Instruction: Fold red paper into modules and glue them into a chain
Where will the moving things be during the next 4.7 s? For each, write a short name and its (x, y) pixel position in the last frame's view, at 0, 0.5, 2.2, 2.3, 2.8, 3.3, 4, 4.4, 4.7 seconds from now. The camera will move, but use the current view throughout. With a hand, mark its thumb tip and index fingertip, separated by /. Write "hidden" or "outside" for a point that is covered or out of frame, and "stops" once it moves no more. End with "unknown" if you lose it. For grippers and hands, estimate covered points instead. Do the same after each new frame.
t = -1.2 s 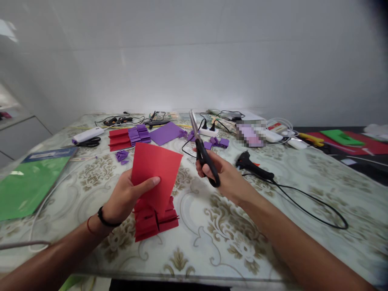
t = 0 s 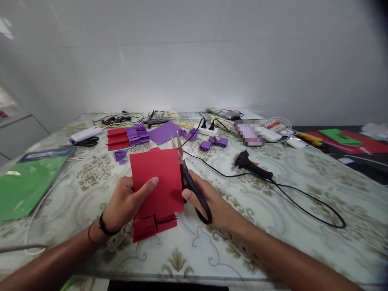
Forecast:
red paper sheet: (157, 182) hidden hidden (154, 176) stops
right hand: (180, 188)/(178, 186) (178, 189)/(176, 187) (180, 187)/(182, 186) (182, 184)/(181, 182) (181, 193)/(179, 189) (178, 196)/(178, 191) (177, 195)/(178, 192) stops

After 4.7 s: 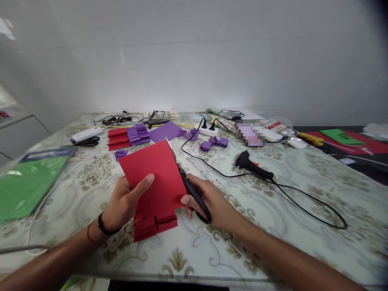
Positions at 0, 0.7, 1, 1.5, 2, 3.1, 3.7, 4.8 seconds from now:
red paper sheet: (152, 176) (153, 177) (156, 180) (159, 182) (159, 182) (157, 181) (159, 180) (171, 184)
black-handled scissors: (184, 178) (186, 177) (186, 176) (186, 176) (185, 177) (195, 161) (197, 164) (197, 164)
left hand: (152, 176)/(155, 181) (152, 176)/(156, 182) (155, 178)/(157, 187) (158, 180)/(161, 184) (158, 181)/(159, 184) (156, 177)/(156, 188) (159, 176)/(158, 186) (167, 197)/(163, 162)
right hand: (177, 198)/(179, 195) (184, 200)/(183, 194) (184, 198)/(179, 191) (183, 197)/(177, 191) (182, 197)/(177, 191) (199, 170)/(196, 160) (194, 168)/(190, 157) (182, 186)/(184, 194)

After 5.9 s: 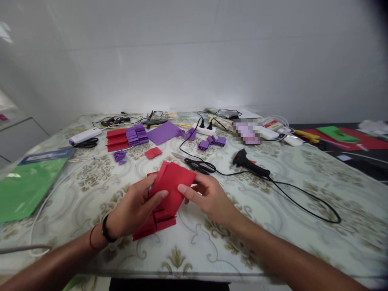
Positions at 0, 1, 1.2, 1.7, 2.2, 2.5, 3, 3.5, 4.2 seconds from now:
red paper sheet: (172, 187) (171, 192) (171, 193) (171, 195) (170, 201) (170, 202) (172, 205) (174, 208) (170, 203)
left hand: (169, 190)/(169, 192) (170, 197)/(179, 186) (170, 198)/(180, 186) (167, 189)/(163, 203) (165, 188)/(166, 171) (165, 189)/(167, 180) (164, 189)/(167, 182) (163, 190)/(170, 184) (160, 186)/(169, 187)
right hand: (177, 185)/(175, 185) (179, 183)/(181, 192) (178, 184)/(181, 191) (178, 185)/(181, 193) (176, 188)/(178, 196) (176, 188)/(182, 198) (178, 183)/(188, 199) (180, 181)/(178, 190) (174, 187)/(185, 201)

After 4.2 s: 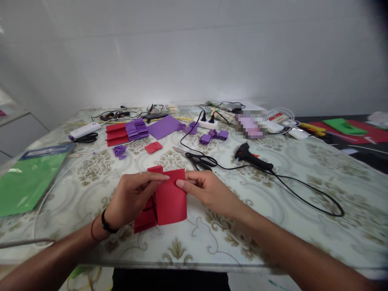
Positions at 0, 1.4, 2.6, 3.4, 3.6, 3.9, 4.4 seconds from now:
red paper sheet: (170, 196) (169, 180) (171, 180) (173, 185) (173, 186) (174, 189) (175, 195)
left hand: (160, 180)/(169, 181) (162, 181)/(168, 168) (163, 185)/(170, 161) (166, 191)/(174, 165) (166, 191)/(174, 167) (167, 194)/(177, 173) (167, 197)/(177, 179)
right hand: (174, 181)/(185, 195) (172, 185)/(187, 195) (178, 176)/(187, 190) (181, 175)/(185, 186) (183, 174)/(184, 184) (183, 172)/(184, 180) (187, 170)/(188, 182)

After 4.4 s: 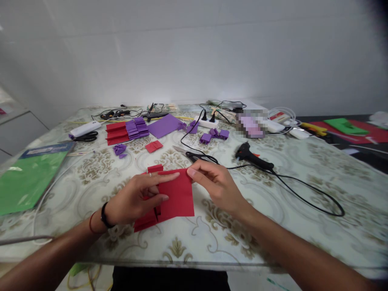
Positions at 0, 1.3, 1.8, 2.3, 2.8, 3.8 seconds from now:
red paper sheet: (175, 194) (172, 211) (153, 173) (168, 176) (169, 188) (170, 210)
left hand: (167, 196)/(178, 178) (167, 188)/(167, 194) (140, 153)/(139, 158) (151, 168)/(163, 175) (167, 187)/(152, 201) (170, 196)/(163, 210)
right hand: (187, 169)/(188, 181) (175, 195)/(179, 201) (184, 174)/(182, 163) (181, 176)/(182, 181) (184, 172)/(188, 181) (177, 196)/(179, 202)

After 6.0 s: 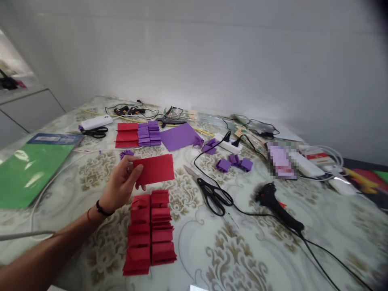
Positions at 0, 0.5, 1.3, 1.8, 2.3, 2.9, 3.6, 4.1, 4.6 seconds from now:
red paper sheet: (153, 170) (158, 180) (156, 178) (159, 183) (165, 202) (151, 181) (173, 242) (171, 250) (171, 239)
left hand: (143, 165)/(140, 165) (149, 178)/(147, 176) (148, 175)/(144, 178) (149, 179)/(146, 183) (154, 191)/(147, 200) (141, 176)/(140, 177) (173, 228)/(166, 237) (171, 235)/(169, 246) (167, 224)/(165, 235)

